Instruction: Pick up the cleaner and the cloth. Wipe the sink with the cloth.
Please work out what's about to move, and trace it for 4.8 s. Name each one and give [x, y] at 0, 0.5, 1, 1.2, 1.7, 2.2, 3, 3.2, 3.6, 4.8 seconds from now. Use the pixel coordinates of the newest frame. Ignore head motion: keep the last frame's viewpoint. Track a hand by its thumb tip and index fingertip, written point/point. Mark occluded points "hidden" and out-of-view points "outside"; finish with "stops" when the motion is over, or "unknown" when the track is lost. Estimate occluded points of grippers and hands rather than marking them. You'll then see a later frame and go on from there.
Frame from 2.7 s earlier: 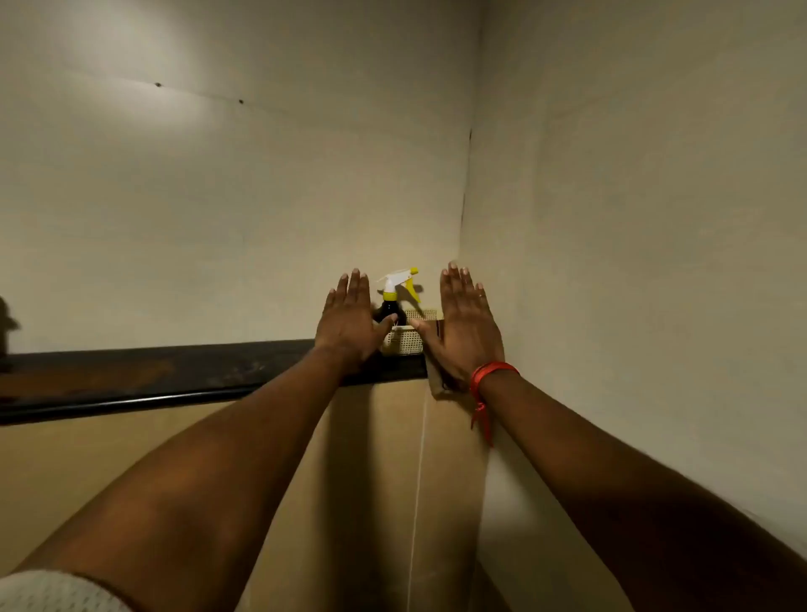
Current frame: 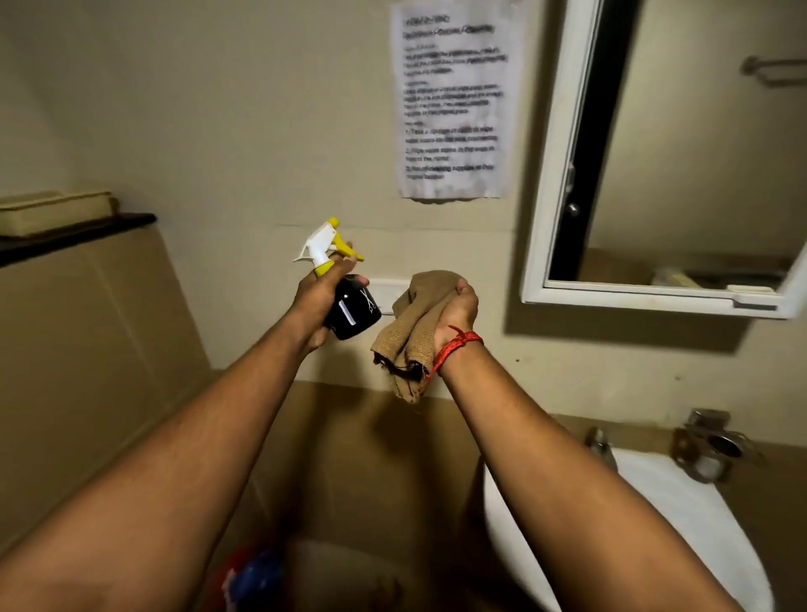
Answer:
black spray bottle with white and yellow trigger: [342, 285] [515, 456] [527, 504] [524, 501] [483, 491] [470, 489] [463, 501] [460, 503] [450, 495] [423, 498]
brown cloth with red stripe: [414, 328] [564, 473] [636, 486] [611, 493] [551, 452] [508, 469] [518, 475] [509, 474] [514, 474] [509, 463]
left hand: [369, 262]/[373, 262] [541, 454]/[538, 454] [543, 498]/[542, 496] [540, 492]/[541, 488] [499, 486]/[506, 475] [489, 488]/[493, 481] [482, 497]/[480, 488] [476, 501]/[478, 491] [463, 491]/[470, 475] [437, 490]/[440, 484]
right hand: [468, 284]/[446, 285] [616, 432]/[597, 424] [675, 466]/[658, 450] [632, 466]/[616, 471] [551, 455]/[563, 435] [493, 469]/[486, 464] [497, 472]/[491, 452] [522, 476]/[546, 474] [501, 456]/[512, 474] [497, 445]/[521, 435]

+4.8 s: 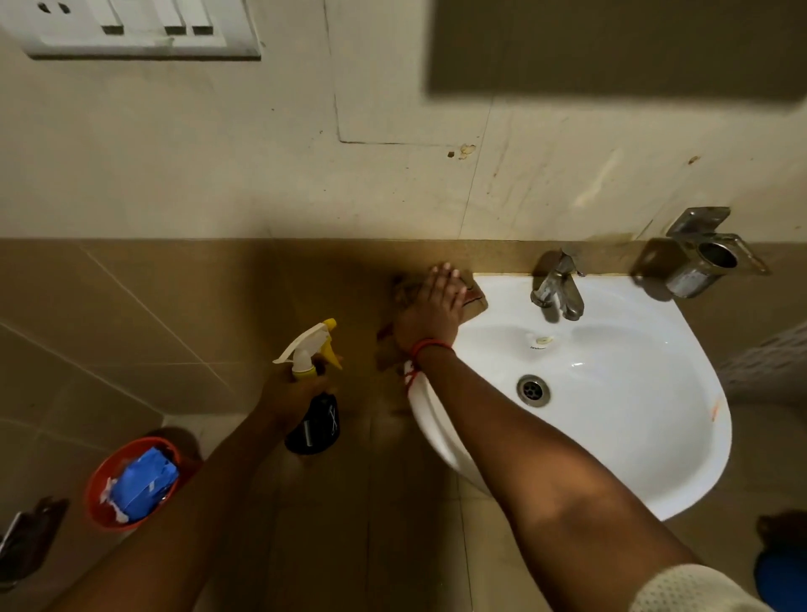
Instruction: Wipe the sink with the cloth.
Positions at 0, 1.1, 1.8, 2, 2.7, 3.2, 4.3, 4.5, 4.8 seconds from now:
black spray bottle with white and yellow trigger: [310, 392] [380, 556] [388, 600] [374, 583] [338, 543] [366, 562] [407, 550] [419, 533] [441, 507]
brown cloth with red stripe: [431, 310] [555, 441] [629, 515] [554, 529] [432, 406] [600, 527] [678, 464] [643, 496] [637, 503]
left hand: [329, 378]/[332, 372] [399, 538]/[412, 542] [407, 579]/[425, 575] [395, 566]/[405, 570] [363, 523]/[367, 520] [389, 547]/[405, 546] [434, 541]/[448, 547] [443, 529]/[462, 525] unknown
right hand: [415, 295]/[448, 275] [587, 418]/[550, 419] [611, 581]/[595, 491] [546, 555]/[547, 490] [427, 399]/[431, 384] [596, 536]/[584, 483] [673, 471]/[720, 479] [629, 491]/[643, 508] unknown

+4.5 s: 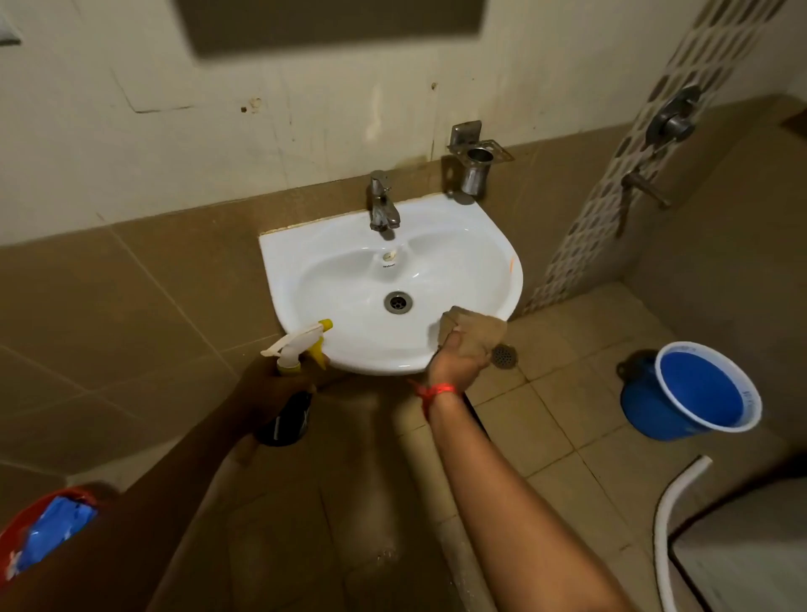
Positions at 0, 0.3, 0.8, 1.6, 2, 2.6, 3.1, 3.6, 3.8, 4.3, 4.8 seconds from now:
black spray bottle with white and yellow trigger: [286, 387] [298, 364] [319, 322] [430, 266] [420, 267] [416, 263] [407, 274] [371, 281] [375, 283] [343, 291] [286, 299]
brown cloth with red stripe: [470, 333] [468, 339] [462, 350] [504, 300] [473, 228] [502, 301] [499, 255] [403, 222] [421, 216] [423, 223] [343, 230]

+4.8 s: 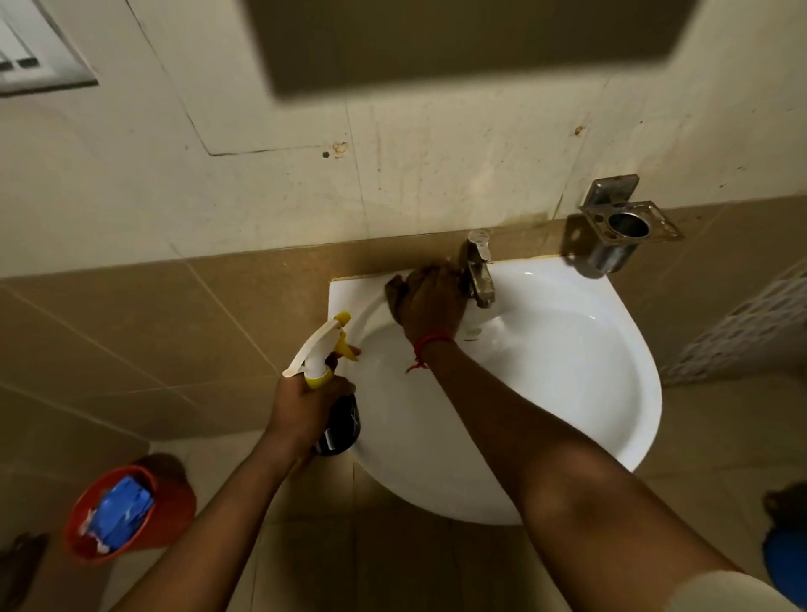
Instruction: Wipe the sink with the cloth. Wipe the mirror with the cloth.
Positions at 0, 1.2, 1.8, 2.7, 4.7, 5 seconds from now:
black spray bottle with white and yellow trigger: [328, 394] [406, 393] [357, 165] hidden hidden hidden
brown cloth with red stripe: [422, 290] [453, 467] [774, 326] hidden hidden hidden
left hand: [351, 383]/[344, 354] [432, 385]/[429, 350] [422, 142]/[421, 91] unknown
right hand: [402, 279]/[426, 283] [420, 462]/[428, 458] outside/[764, 281] unknown

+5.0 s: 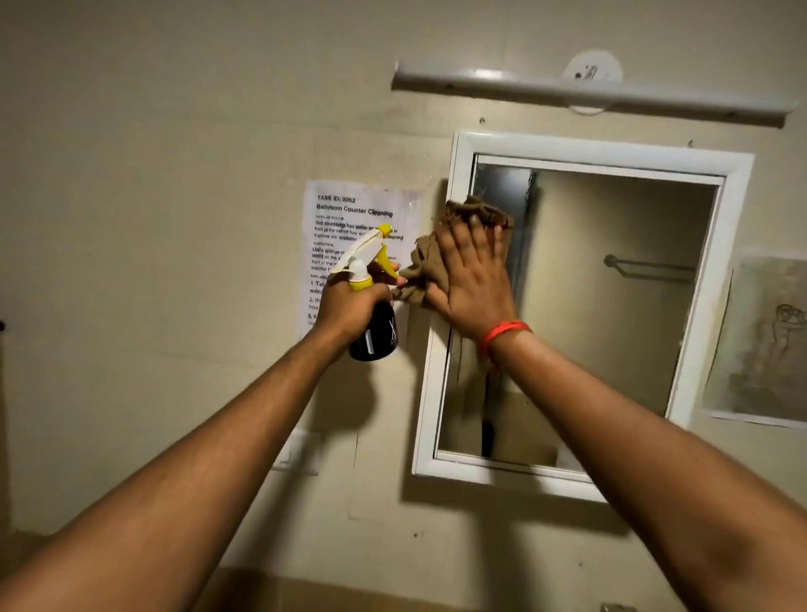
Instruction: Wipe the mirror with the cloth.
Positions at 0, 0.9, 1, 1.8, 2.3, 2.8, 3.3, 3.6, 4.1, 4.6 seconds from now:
black spray bottle with white and yellow trigger: [367, 300] [362, 351] [363, 342] [328, 386] [363, 477] [347, 478] [341, 476] [332, 464] [383, 460] [554, 480]
brown cloth with red stripe: [451, 250] [449, 253] [459, 178] [408, 502] [431, 489] [456, 474] [584, 490] [572, 486] [557, 496] [678, 482]
left hand: [386, 299]/[397, 282] [381, 348]/[393, 323] [383, 341]/[395, 309] [348, 387]/[354, 366] [384, 487]/[421, 449] [370, 487]/[401, 447] [364, 486]/[380, 464] [356, 472]/[366, 463] [411, 470]/[424, 457] [580, 485]/[585, 474]
right hand: [428, 282]/[442, 226] [434, 274]/[439, 224] [442, 207]/[455, 154] [399, 534]/[409, 511] unknown

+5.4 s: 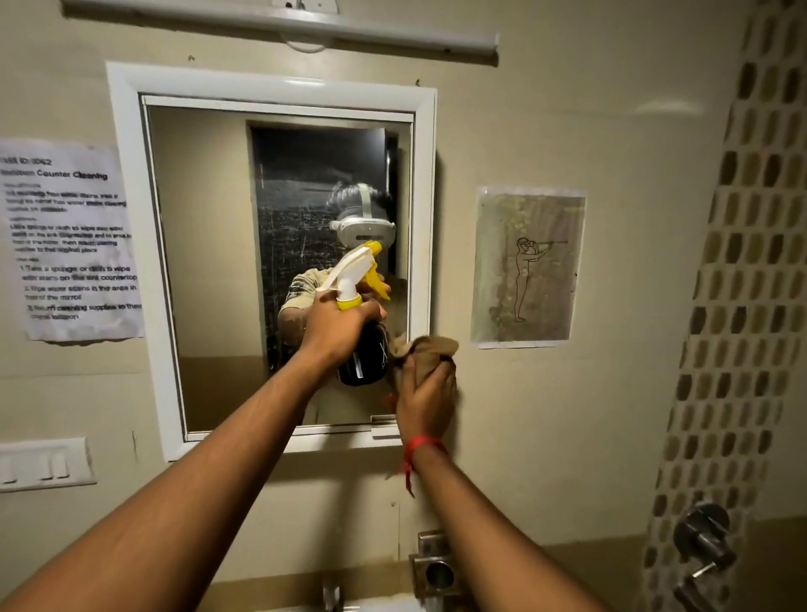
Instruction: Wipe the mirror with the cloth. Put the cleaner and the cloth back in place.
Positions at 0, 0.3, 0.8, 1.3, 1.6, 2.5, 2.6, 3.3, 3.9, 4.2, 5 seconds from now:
black spray bottle with white and yellow trigger: [357, 319] [335, 306] [326, 323] [328, 404] [318, 408] [277, 375] [277, 374] [283, 278] [113, 245] outside outside
brown cloth with red stripe: [422, 357] [414, 142] [417, 168] [424, 409] [431, 437] [401, 418] [409, 419] [409, 193] [212, 91] [63, 84] outside
left hand: [380, 314]/[380, 296] [360, 300]/[361, 280] [351, 318]/[354, 297] [349, 401]/[352, 388] [340, 403]/[343, 396] [307, 368]/[313, 348] [308, 368]/[313, 347] [307, 268]/[310, 259] [150, 219]/[135, 197] outside outside
right hand: [410, 354]/[428, 360] [415, 125]/[444, 133] [422, 157]/[433, 165] [427, 404]/[425, 400] [443, 426]/[417, 426] [393, 412]/[415, 437] [405, 414]/[421, 433] [403, 182]/[447, 163] [192, 82]/[213, 42] [33, 62]/[66, 27] outside

